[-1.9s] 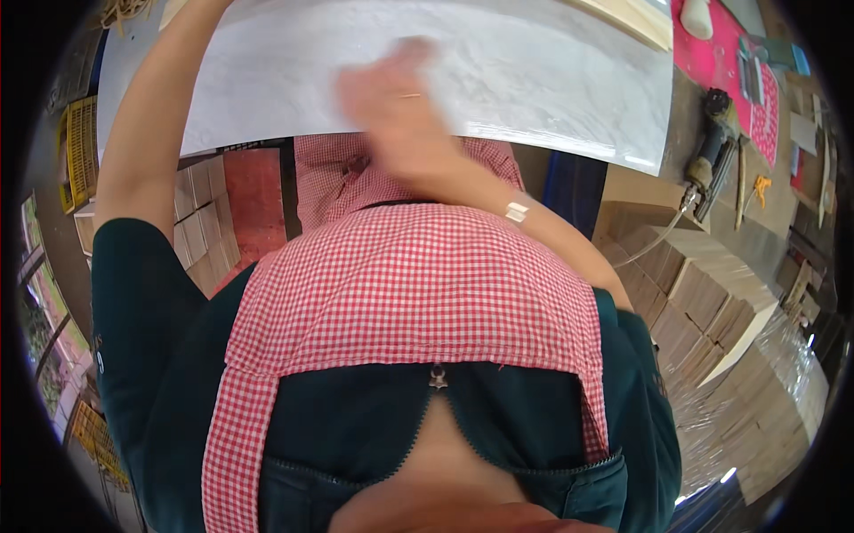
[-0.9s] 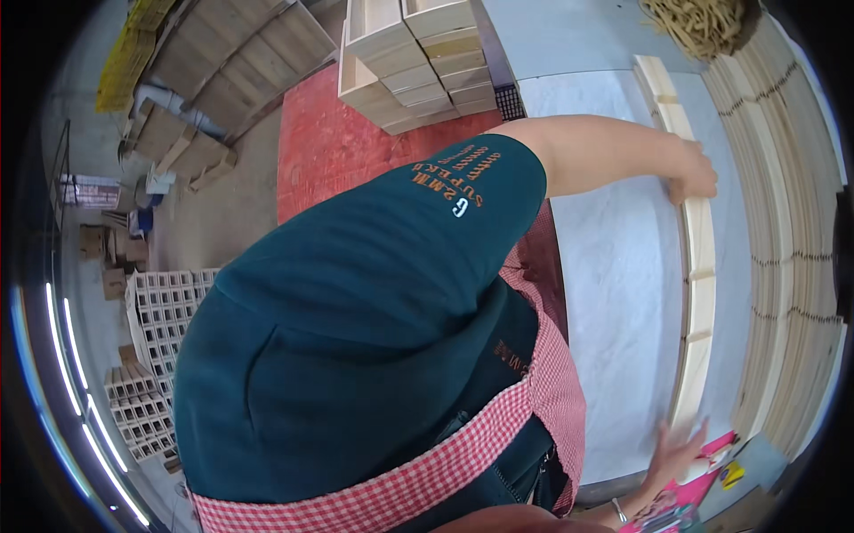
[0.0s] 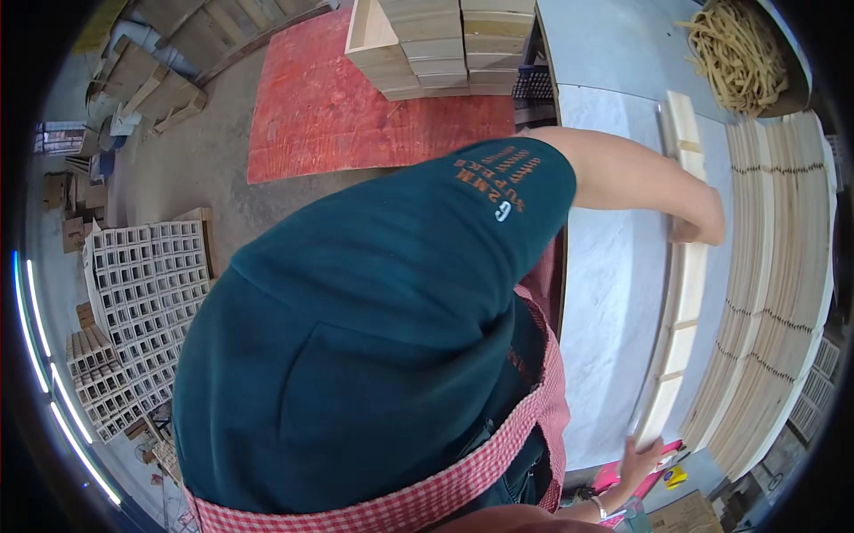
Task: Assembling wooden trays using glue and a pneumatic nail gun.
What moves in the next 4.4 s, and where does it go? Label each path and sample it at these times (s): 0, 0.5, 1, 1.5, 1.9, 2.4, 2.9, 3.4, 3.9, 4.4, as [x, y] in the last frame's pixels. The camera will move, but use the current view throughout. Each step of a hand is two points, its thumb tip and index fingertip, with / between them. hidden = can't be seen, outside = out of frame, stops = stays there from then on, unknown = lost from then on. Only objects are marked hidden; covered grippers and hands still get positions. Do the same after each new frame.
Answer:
bundle of grooved wooden strips: [686, 282] [663, 280] [668, 278] [655, 277] [662, 277] [642, 302] [643, 296] [652, 267] [647, 274] [645, 287]
foldable grooved wooden strip: hidden [645, 282] [621, 279] [601, 279] [619, 275] [607, 305] [607, 298] [616, 281] [615, 281] [619, 295]
left hand: [681, 231]/[690, 229] [635, 232]/[653, 225] [600, 241]/[629, 227] [577, 244]/[613, 225] [597, 245]/[630, 225] [611, 206]/[635, 163] [615, 171]/[620, 123] [619, 170]/[624, 109] [623, 169]/[622, 112] [622, 160]/[628, 113]
right hand: [636, 440]/[660, 436] [603, 443]/[632, 439] [574, 443]/[602, 438] [560, 439]/[589, 440] [572, 438]/[594, 439] [564, 458]/[575, 466] [563, 464]/[570, 465] [581, 458]/[587, 461] [583, 457]/[593, 456] [582, 451]/[582, 452]

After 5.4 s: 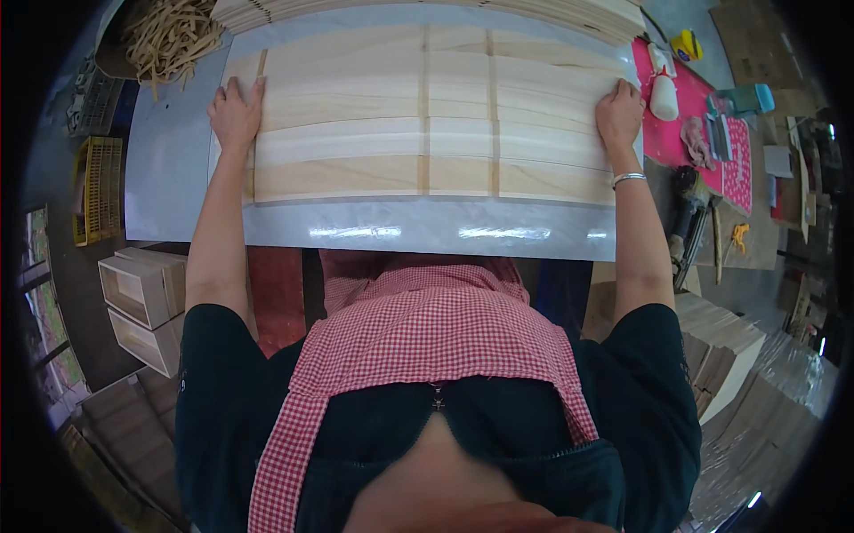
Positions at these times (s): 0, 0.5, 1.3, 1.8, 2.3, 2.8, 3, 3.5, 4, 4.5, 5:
bundle of grooved wooden strips: [414, 117] [428, 111] [374, 116] stops
assembled wooden tray: [144, 341] [144, 341] [148, 373] [174, 382] [177, 366] [183, 372] [173, 374] stops
left hand: [259, 83]/[232, 81] [272, 83]/[241, 69] [172, 365]/[172, 375] [200, 377]/[195, 381] [207, 363]/[197, 364] [205, 363]/[195, 366] [204, 361]/[190, 366] [283, 304]/[270, 297] [260, 307]/[245, 301] [232, 311]/[220, 309] [309, 185]/[263, 136]
right hand: [612, 89]/[617, 82] [620, 97]/[620, 93] [617, 70]/[619, 69] [619, 70]/[622, 70] [620, 70]/[623, 69] [621, 69]/[622, 69] [619, 68]/[621, 68] [627, 68]/[630, 69] [619, 70]/[622, 73] [618, 69]/[619, 70] [624, 116]/[634, 104]

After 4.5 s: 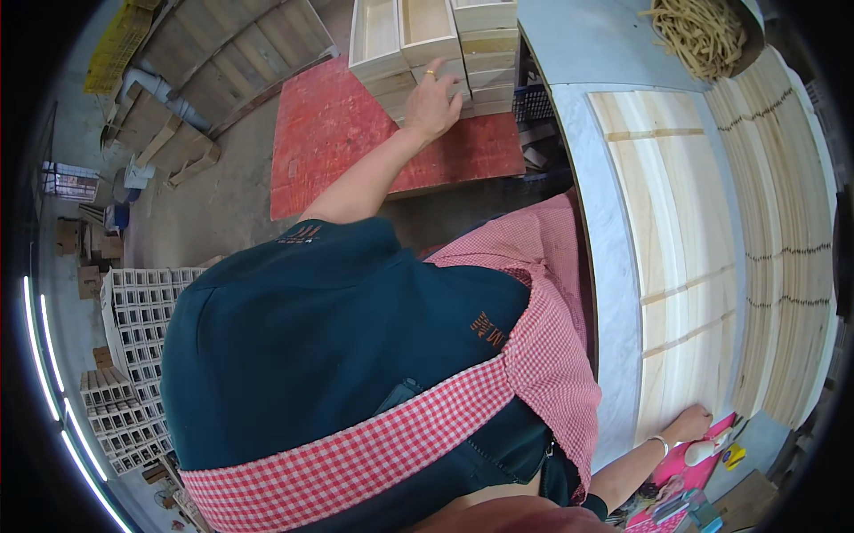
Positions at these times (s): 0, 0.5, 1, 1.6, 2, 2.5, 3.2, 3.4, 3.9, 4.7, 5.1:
bundle of grooved wooden strips: [685, 247] [685, 247] [670, 282] [672, 275] [664, 271] [657, 268] [657, 259] stops
foldable grooved wooden strip: [650, 256] [650, 256] [647, 300] [642, 292] stops
white glue bottle with red nozzle: [701, 452] [701, 452] [701, 452] [701, 452] [701, 452] [701, 452] [698, 473] [705, 441] [721, 357] [650, 398] [659, 412]
left hand: [462, 105]/[461, 91] [619, 193]/[661, 152] [588, 151]/[622, 113] [593, 134]/[607, 94] [661, 151]/[669, 123] [675, 139]/[674, 115] [669, 133]/[669, 110] [682, 204]/[703, 188] [659, 300]/[687, 272] unknown
right hand: [706, 414]/[704, 415] [679, 430]/[688, 434] [619, 445]/[634, 452] [636, 444]/[648, 449] [675, 431]/[682, 436] [686, 420]/[693, 430] [696, 459]/[694, 476] [705, 447]/[697, 452] [724, 354]/[719, 372] [646, 399]/[653, 413] [658, 418]/[656, 423]

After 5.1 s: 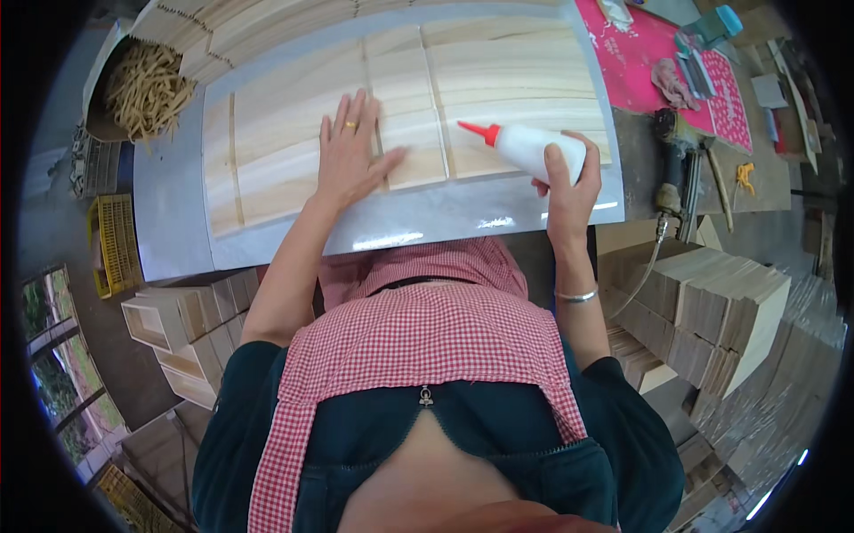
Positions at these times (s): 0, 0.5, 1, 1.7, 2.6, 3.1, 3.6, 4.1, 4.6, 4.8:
white glue bottle with red nozzle: [536, 151] [488, 35] [508, 115] [497, 99] [445, 125] [451, 175] [278, 79] [268, 96] [269, 174] [264, 206]
left hand: [403, 148]/[372, 99] [405, 189]/[393, 125] [407, 185]/[393, 124] [399, 185]/[381, 119] [351, 195]/[331, 134] [351, 187]/[333, 132] [234, 127]/[229, 108] [237, 123]/[227, 106] [237, 159]/[231, 136] [239, 160]/[233, 138]
right hand: [547, 150]/[562, 140] [493, 23]/[511, 32] [513, 107]/[537, 104] [507, 88]/[521, 92] [448, 117]/[475, 108] [462, 161]/[479, 150] [274, 74]/[304, 61] [264, 95]/[291, 72] [268, 173]/[286, 143] [265, 203]/[277, 173]

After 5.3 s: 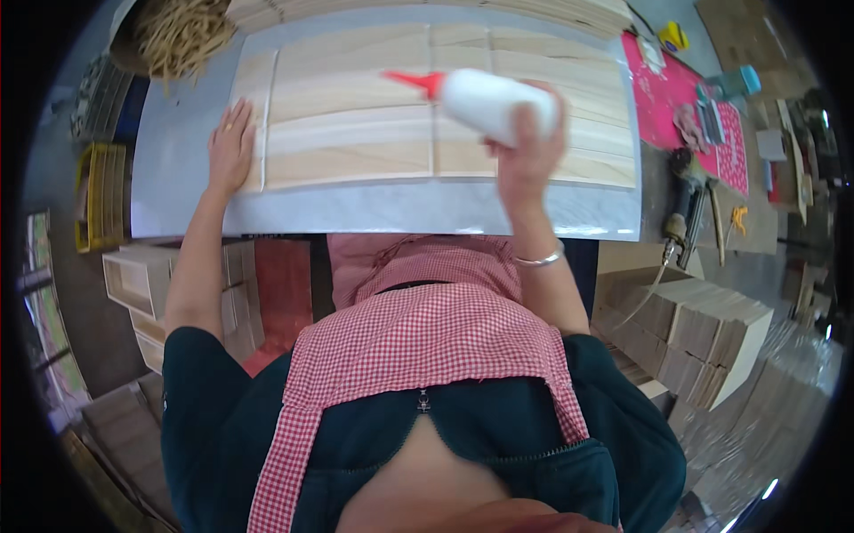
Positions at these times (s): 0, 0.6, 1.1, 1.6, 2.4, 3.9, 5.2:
white glue bottle with red nozzle: [491, 105] [659, 102] [647, 87] [651, 110] [658, 152] [662, 194] [649, 85]
left hand: [252, 131]/[248, 106] [548, 185]/[562, 123] unknown
right hand: [514, 104]/[525, 85] [678, 103]/[672, 111] [663, 86]/[658, 95] [668, 108]/[665, 115] [673, 150]/[671, 157] [676, 193]/[675, 197] [659, 79]/[665, 93]

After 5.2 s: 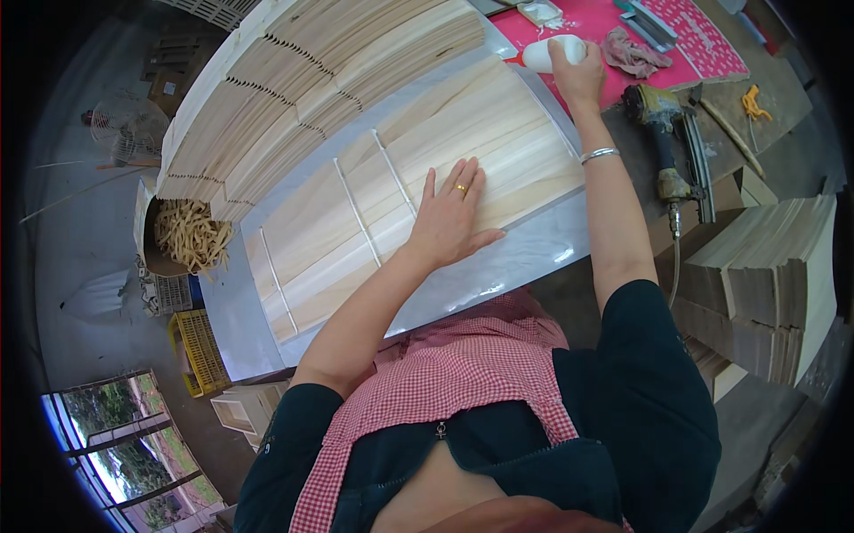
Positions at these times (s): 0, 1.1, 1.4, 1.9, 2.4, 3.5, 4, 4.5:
bundle of grooved wooden strips: [380, 200] [380, 200] [371, 215] [347, 200] [329, 247] stops
foldable grooved wooden strip: [394, 244] [394, 244] [371, 276] [364, 251] [365, 287] [397, 284] [391, 299] [381, 311]
white glue bottle with red nozzle: [551, 53] [567, 33] stops
right hand: [551, 41]/[575, 45] [520, 133]/[503, 92] [525, 221]/[503, 188] [522, 189]/[504, 159] [546, 184]/[541, 172] [433, 285]/[438, 276] [431, 287]/[435, 276] [378, 329]/[366, 326]

